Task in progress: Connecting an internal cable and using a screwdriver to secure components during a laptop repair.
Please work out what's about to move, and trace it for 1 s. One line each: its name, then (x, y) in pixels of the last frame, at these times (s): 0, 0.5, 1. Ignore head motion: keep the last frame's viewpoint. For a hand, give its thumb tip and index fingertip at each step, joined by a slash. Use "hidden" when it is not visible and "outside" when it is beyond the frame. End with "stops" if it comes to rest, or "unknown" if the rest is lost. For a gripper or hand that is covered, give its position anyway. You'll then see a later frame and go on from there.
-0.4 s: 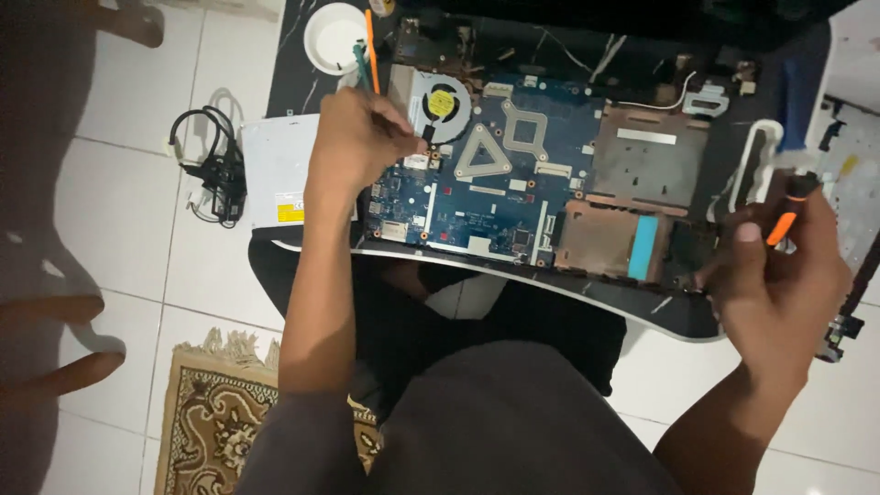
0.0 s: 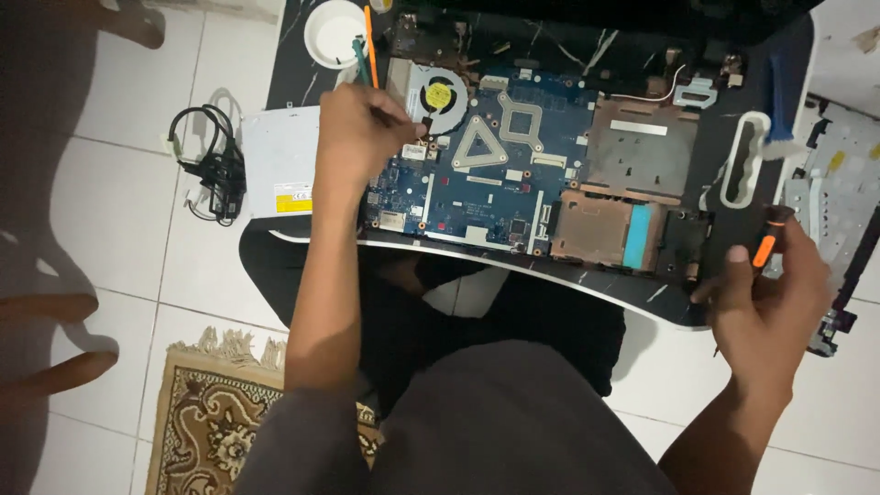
left hand: (425, 125)/(411, 126) (460, 191)/(456, 176) (545, 256)/(527, 211)
right hand: (739, 239)/(743, 219) (747, 245)/(760, 227) (733, 232)/(737, 211)

